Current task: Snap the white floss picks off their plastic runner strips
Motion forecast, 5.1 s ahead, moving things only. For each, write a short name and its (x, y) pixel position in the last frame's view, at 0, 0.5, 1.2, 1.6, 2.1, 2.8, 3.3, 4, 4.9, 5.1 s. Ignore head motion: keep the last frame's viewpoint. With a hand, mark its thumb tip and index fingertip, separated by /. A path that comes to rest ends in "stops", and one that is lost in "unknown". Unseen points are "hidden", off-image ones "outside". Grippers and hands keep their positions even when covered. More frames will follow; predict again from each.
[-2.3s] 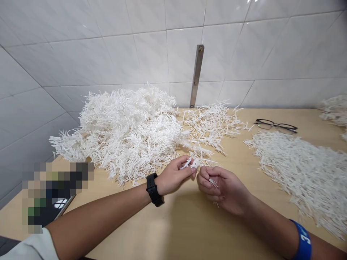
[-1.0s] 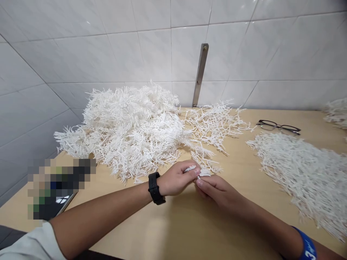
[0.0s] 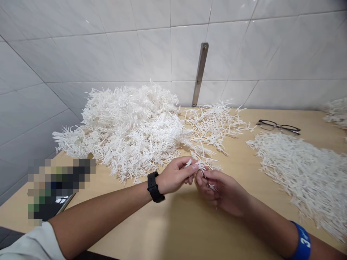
white plastic runner strip: (196, 166) (199, 171) (195, 169) (194, 171) (194, 170) (192, 175) (192, 179) (185, 176) (185, 165) (191, 160)
small bunch of white floss picks: (212, 189) (210, 190) (213, 183) (215, 182) (217, 181) (218, 183) (220, 187) hidden hidden hidden
left hand: (199, 166)/(192, 174) (203, 173)/(198, 181) (199, 165)/(191, 173) (203, 174)/(194, 181) (200, 171)/(192, 179) (200, 177)/(191, 183) (196, 181)/(187, 185) (198, 169)/(191, 177) (181, 148)/(198, 166) (185, 151)/(191, 166)
right hand: (202, 173)/(202, 184) (202, 164)/(201, 181) (204, 163)/(212, 191) (203, 169)/(212, 194) (201, 173)/(209, 193) (199, 180)/(212, 196) (207, 188)/(215, 206) (246, 135)/(245, 156) (198, 170)/(196, 170) (201, 168)/(197, 163)

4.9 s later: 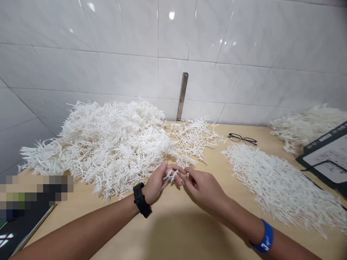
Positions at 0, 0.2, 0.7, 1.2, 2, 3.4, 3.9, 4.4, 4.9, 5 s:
white plastic runner strip: (172, 176) (177, 171) (180, 173) (183, 168) (187, 161) (193, 167) (192, 169) (192, 169) hidden hidden
left hand: (169, 160)/(184, 176) (172, 162)/(178, 176) (178, 172)/(181, 167) (183, 168)/(181, 162) (185, 166)/(185, 169) (192, 175)/(191, 173) (194, 176)/(191, 177) (191, 178)/(192, 179) (191, 176)/(192, 168) (191, 175)/(191, 167)
right hand: (184, 179)/(182, 180) (186, 178)/(183, 174) (186, 182)/(182, 173) (189, 175)/(184, 174) (196, 166)/(190, 162) (196, 170)/(196, 171) (195, 173)/(194, 175) (194, 178)/(199, 184) (198, 181)/(205, 188) (198, 182)/(206, 190)

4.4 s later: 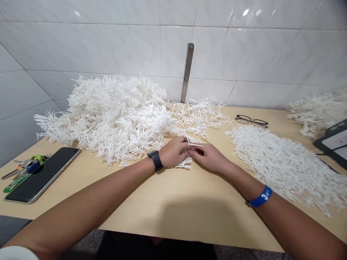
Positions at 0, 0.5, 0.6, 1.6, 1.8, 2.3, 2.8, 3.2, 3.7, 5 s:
white runner with floss picks: (185, 163) (185, 163) (185, 163) (185, 163) (185, 163) (185, 163) (185, 163) (177, 158) (179, 163) (183, 151)
left hand: (189, 153)/(190, 155) (189, 152)/(191, 146) (189, 151)/(190, 145) (192, 141)/(192, 135) (191, 140)/(193, 134) (191, 141)/(192, 134) (190, 141)/(192, 135) (190, 141)/(193, 135) (189, 139)/(193, 135) (190, 144)/(193, 137)
right hand: (191, 152)/(196, 158) (195, 156)/(202, 162) (195, 157)/(203, 163) (190, 159)/(199, 166) (186, 164)/(196, 170) (180, 196)/(191, 201) (186, 160)/(191, 161) (186, 157)/(184, 162) (185, 172)/(180, 176) (188, 154)/(183, 155)

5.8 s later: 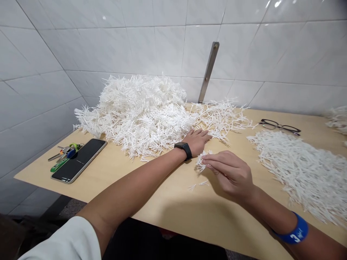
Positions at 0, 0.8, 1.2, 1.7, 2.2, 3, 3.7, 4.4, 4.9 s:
white runner with floss picks: (203, 161) (206, 161) (210, 154) (211, 150) (208, 147) (211, 150) (208, 150) (207, 156) (206, 162)
left hand: (207, 141)/(212, 137) (204, 142)/(212, 138) (204, 145)/(212, 138) (204, 143)/(212, 139) (204, 146)/(212, 138) (206, 146)/(212, 137) (206, 149)/(212, 140) (207, 146)/(212, 138) (206, 146)/(212, 138)
right hand: (211, 165)/(202, 166) (210, 165)/(201, 163) (219, 166)/(208, 165) (199, 179)/(191, 170) (209, 149)/(209, 145) (197, 190)/(190, 184) (204, 151)/(205, 149) (210, 160)/(209, 168) (210, 169)/(211, 179)

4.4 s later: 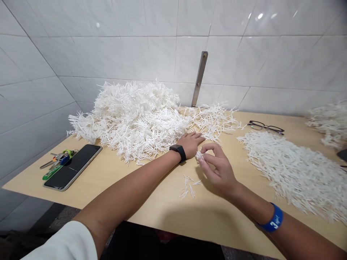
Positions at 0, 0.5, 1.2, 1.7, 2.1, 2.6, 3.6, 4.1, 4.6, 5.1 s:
white runner with floss picks: (200, 157) (200, 163) (204, 151) (203, 154) (198, 156) (206, 150) (198, 159) (201, 152) (197, 153) (201, 150)
right hand: (201, 160)/(201, 168) (202, 169)/(203, 178) (196, 163)/(191, 158) (201, 154)/(201, 155) (199, 165)/(195, 171) (196, 176)/(184, 172) (195, 179)/(192, 189) (196, 158)/(196, 145) (195, 169)/(189, 176) (192, 193)/(193, 205)

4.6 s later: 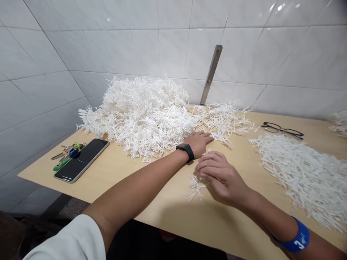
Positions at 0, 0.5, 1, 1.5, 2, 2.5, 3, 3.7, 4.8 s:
white runner with floss picks: (208, 155) (212, 152) (212, 152) (212, 152) (211, 155) (208, 154) (209, 158) (215, 152) (227, 151)
left hand: (209, 146)/(213, 139) (202, 144)/(212, 138) (207, 146)/(213, 140) (205, 145)/(212, 140) (205, 145)/(212, 140) (206, 143)/(212, 139) (202, 145)/(212, 139) (204, 141)/(211, 138) (221, 149)/(218, 146)
right hand: (204, 171)/(198, 178) (201, 197)/(202, 209) (208, 158)/(205, 149) (208, 158)/(208, 152) (211, 156)/(208, 157) (209, 170)/(209, 177) (210, 175)/(208, 184) (205, 186)/(191, 185) (231, 145)/(231, 154)

